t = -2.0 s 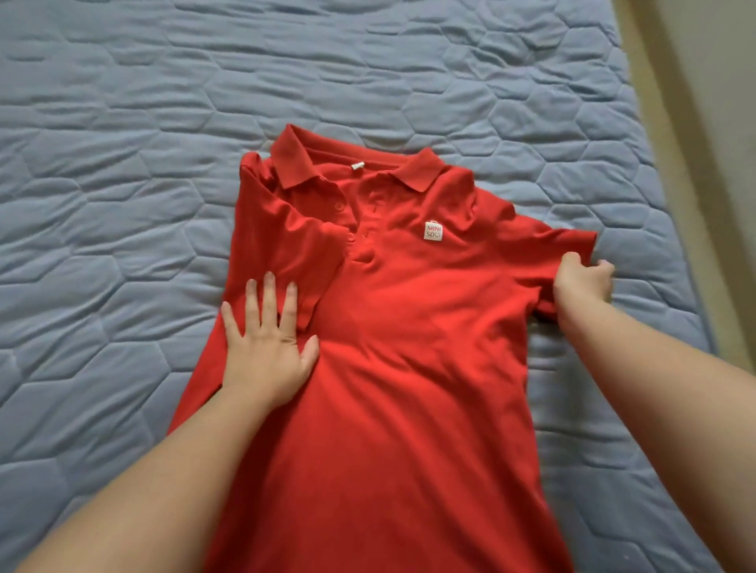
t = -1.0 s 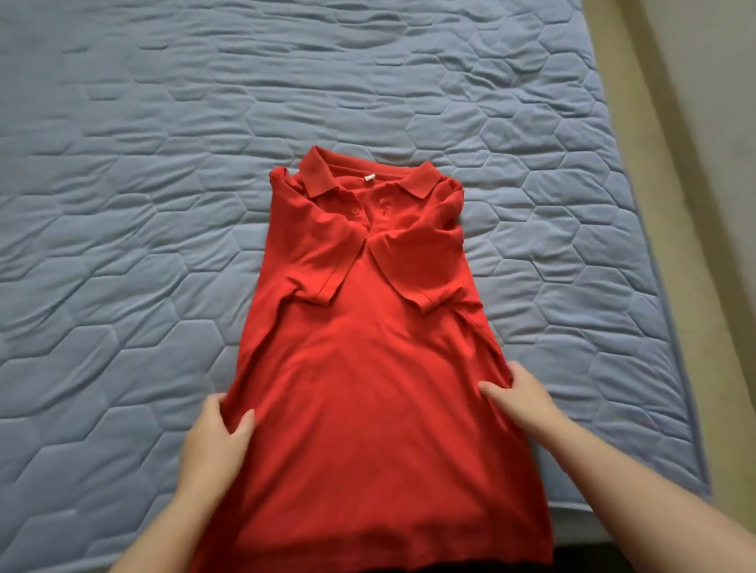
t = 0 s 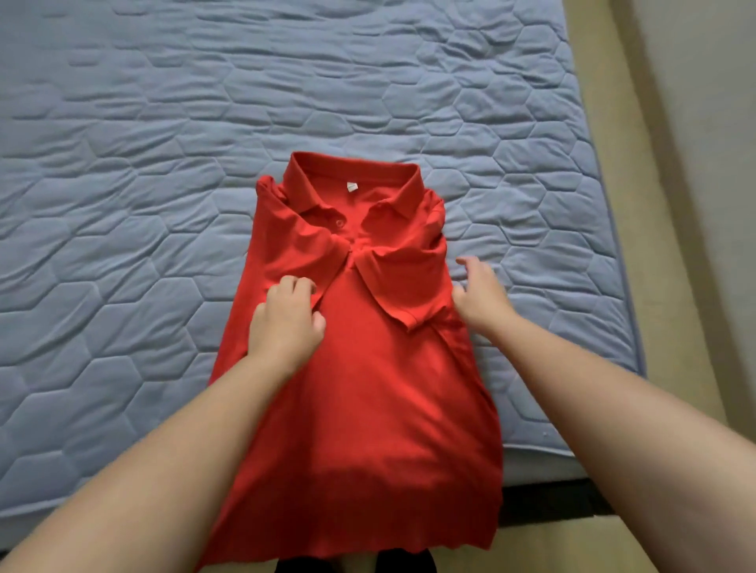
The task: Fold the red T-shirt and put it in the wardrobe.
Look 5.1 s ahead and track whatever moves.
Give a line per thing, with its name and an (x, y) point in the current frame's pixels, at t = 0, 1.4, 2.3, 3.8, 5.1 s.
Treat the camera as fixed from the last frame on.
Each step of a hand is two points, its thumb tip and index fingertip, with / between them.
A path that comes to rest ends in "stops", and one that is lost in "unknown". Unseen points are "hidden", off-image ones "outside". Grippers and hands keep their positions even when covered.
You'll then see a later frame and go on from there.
red polo T-shirt: (360, 354) (350, 335) (350, 422) (346, 361) (340, 355)
left hand: (317, 312)/(309, 287) (284, 385)/(250, 338) outside (228, 309)/(219, 321) (294, 259)/(281, 252)
right hand: (458, 288)/(459, 262) (435, 350)/(451, 317) outside (464, 321)/(461, 326) (395, 257)/(396, 245)

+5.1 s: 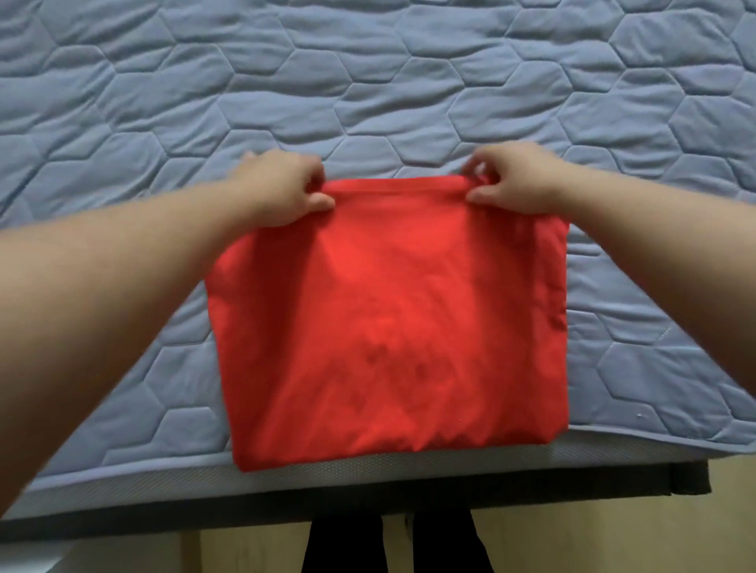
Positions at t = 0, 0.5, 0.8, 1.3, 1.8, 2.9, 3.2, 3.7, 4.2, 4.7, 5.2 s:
red polo T-shirt: (390, 319) (388, 310) (387, 308) (371, 309) (369, 314) outside (400, 310) (391, 324) (393, 311) (391, 310) (412, 316)
left hand: (331, 195)/(313, 186) (364, 254)/(357, 200) (341, 285)/(323, 230) (377, 417)/(362, 436) (389, 429)/(393, 449) outside (241, 377)/(248, 383) (284, 290)/(279, 290) (288, 273)/(257, 224) (357, 320)/(350, 265) (413, 266)/(385, 261)
right hand: (466, 194)/(464, 177) (402, 258)/(406, 208) (405, 251)/(422, 199) (361, 221)/(379, 185) (364, 237)/(372, 219) outside (553, 392)/(566, 337) (487, 291)/(493, 290) (477, 275)/(495, 217) (406, 312)/(413, 261) (462, 397)/(464, 397)

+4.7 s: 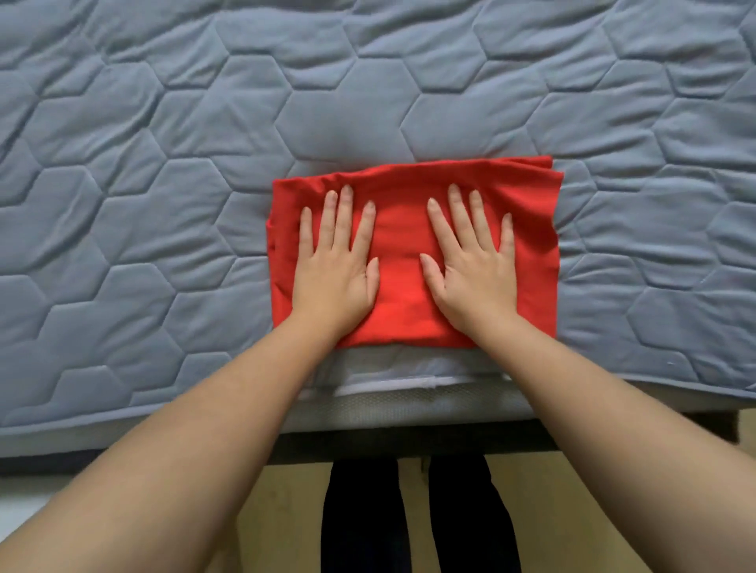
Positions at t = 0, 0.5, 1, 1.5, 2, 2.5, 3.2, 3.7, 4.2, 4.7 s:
red polo T-shirt: (408, 254) (428, 258) (362, 321) hidden hidden hidden hidden hidden hidden hidden
left hand: (372, 264)/(364, 206) (432, 204)/(401, 201) (291, 195)/(276, 181) unknown
right hand: (424, 256)/(432, 200) (482, 344)/(484, 344) (480, 349)/(500, 313) unknown

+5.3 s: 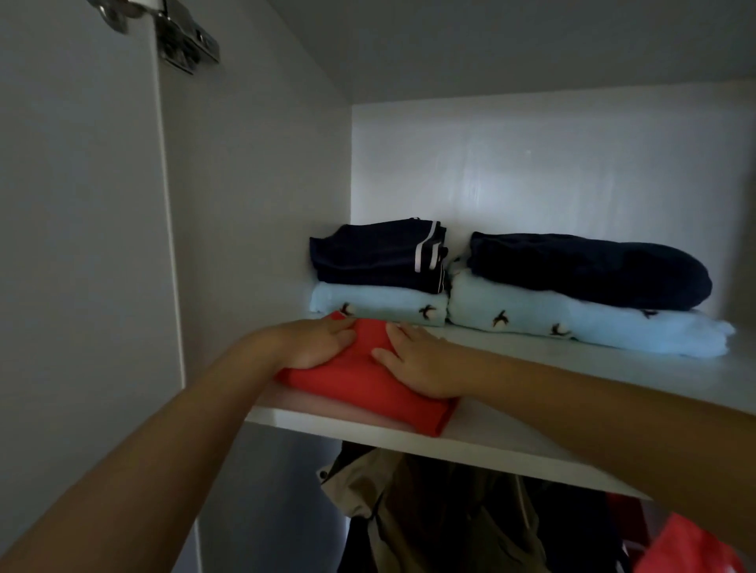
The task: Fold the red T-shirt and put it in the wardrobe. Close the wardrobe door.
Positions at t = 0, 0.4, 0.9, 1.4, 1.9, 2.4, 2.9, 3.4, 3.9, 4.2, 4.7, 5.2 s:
red polo T-shirt: (366, 372) (340, 343) (339, 333) (327, 337) (327, 337) (327, 337) hidden hidden hidden hidden hidden hidden
white wardrobe door: (71, 295) (71, 295) (71, 295) (71, 295) (173, 301) (196, 293) (328, 303) (349, 292) (349, 292) (341, 289) (354, 297) (325, 381)
left hand: (359, 329)/(364, 316) (322, 314)/(308, 315) (298, 343)/(299, 315) unknown
right hand: (369, 353)/(385, 325) (335, 357)/(352, 320) (344, 379)/(356, 329) unknown

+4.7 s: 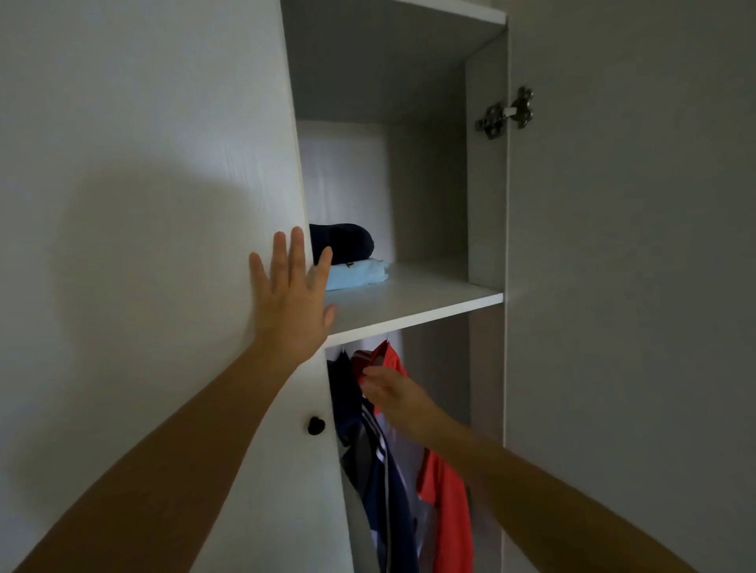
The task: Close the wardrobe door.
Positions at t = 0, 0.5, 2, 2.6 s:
white wardrobe door: (148, 289) (148, 334) stops
white wardrobe door: (632, 307) (639, 268) (432, 302) (435, 295)
left hand: (336, 299)/(320, 242) outside (362, 320)/(345, 232) (345, 313)/(319, 240)
right hand: (364, 386)/(357, 385) outside (380, 430)/(377, 426) (359, 404)/(362, 397)

